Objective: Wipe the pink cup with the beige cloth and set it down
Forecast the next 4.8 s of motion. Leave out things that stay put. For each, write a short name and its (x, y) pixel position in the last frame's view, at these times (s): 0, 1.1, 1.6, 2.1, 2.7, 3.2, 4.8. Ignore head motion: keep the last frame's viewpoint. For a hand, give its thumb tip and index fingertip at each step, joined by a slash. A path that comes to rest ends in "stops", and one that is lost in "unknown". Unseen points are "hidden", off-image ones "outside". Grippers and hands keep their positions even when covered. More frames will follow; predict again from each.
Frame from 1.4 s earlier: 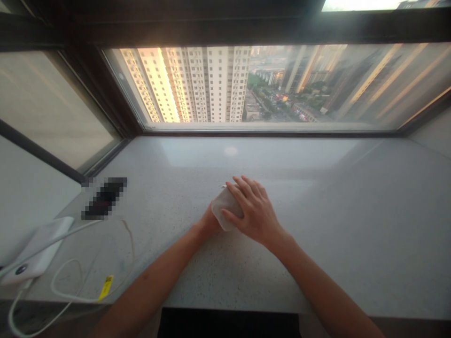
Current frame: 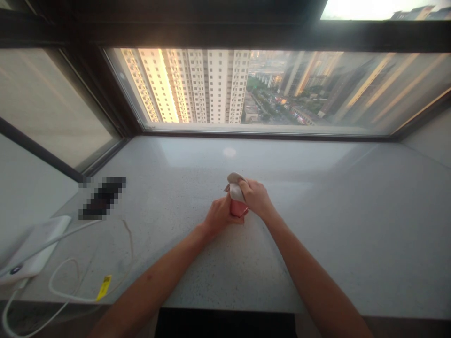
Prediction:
pink cup: (238, 207) (239, 201) (243, 201) (245, 201) (246, 202) (235, 203) (239, 201)
beige cloth: (236, 188) (226, 184) (254, 189) (224, 194) (256, 190) (242, 196) (249, 193)
left hand: (242, 214)/(237, 201) (242, 209)/(236, 195) (240, 214)/(240, 193) (239, 209)/(236, 207) (244, 214)/(243, 193) (247, 216)/(240, 198) (233, 205)/(235, 195)
right hand: (240, 180)/(237, 190) (228, 183)/(231, 191) (255, 183)/(244, 186) (225, 191)/(226, 188) (244, 185)/(236, 189) (247, 186)/(245, 196) (250, 182)/(241, 194)

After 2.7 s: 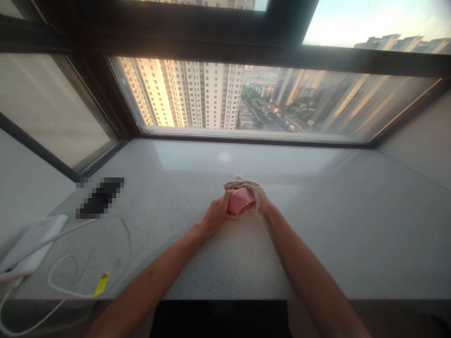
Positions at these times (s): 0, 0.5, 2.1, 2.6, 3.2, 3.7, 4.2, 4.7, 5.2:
pink cup: (241, 201) (231, 203) (234, 201) (233, 200) (232, 200) (230, 213) (227, 205) hidden hidden
beige cloth: (249, 189) (237, 195) (243, 193) (235, 190) (241, 191) (222, 196) (235, 196) (225, 196) (221, 199)
left hand: (238, 213)/(238, 193) (241, 215)/(235, 198) (229, 204)/(230, 195) unknown
right hand: (239, 184)/(232, 189) (241, 186)/(239, 195) (244, 182)/(236, 194) (212, 192)/(210, 184) (245, 182)/(241, 195) (228, 183)/(227, 193) (241, 186)/(235, 195) (230, 187)/(224, 192) (225, 190)/(221, 184)

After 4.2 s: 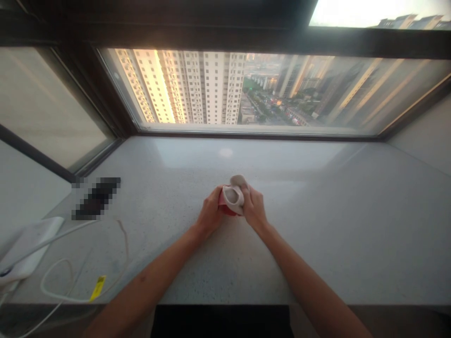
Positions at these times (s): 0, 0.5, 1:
beige cloth: (235, 194) (224, 195) (220, 198)
right hand: (241, 184)/(235, 194) (228, 186)/(223, 191) (223, 189)/(220, 183)

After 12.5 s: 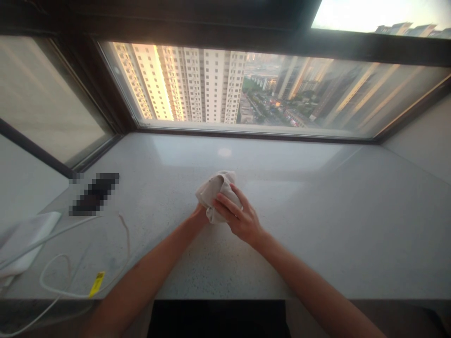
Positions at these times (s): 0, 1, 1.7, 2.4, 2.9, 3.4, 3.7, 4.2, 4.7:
beige cloth: (218, 194) hidden (256, 232) (257, 234) (236, 234) (212, 242) (209, 239) (218, 270) (216, 250)
left hand: (236, 213)/(229, 190) (221, 194)/(224, 174) (226, 200)/(223, 180) (223, 196)/(211, 174) (225, 252)/(209, 214) (191, 228)/(194, 211) (182, 226)/(178, 204) (194, 327)/(201, 296) (167, 266)/(166, 268)

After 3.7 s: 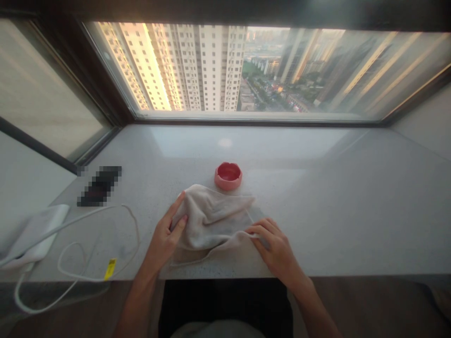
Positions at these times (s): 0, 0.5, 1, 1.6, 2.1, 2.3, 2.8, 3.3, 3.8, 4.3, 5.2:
beige cloth: (214, 225) (223, 253) (221, 235) (224, 224) (221, 223) (223, 227) (222, 241) (230, 226) (230, 222) (227, 212) (227, 212)
left hand: (186, 214)/(182, 193) (203, 301)/(208, 276) (174, 250)/(174, 252) (196, 199)/(195, 201) (180, 244)/(188, 234) (183, 252)/(188, 251) (200, 271)/(202, 269) (225, 208)/(220, 213) (229, 226)/(232, 206) (208, 177)/(210, 169) (203, 172)/(199, 163)
right hand: (254, 235)/(245, 232) (274, 298)/(262, 291) (266, 239)/(264, 244) (262, 212)/(262, 215) (252, 244)/(242, 237) (217, 272)/(203, 258) (233, 269)/(227, 272) (250, 217)/(249, 204) (232, 231)/(232, 208) (257, 181)/(254, 171) (252, 178)/(253, 168)

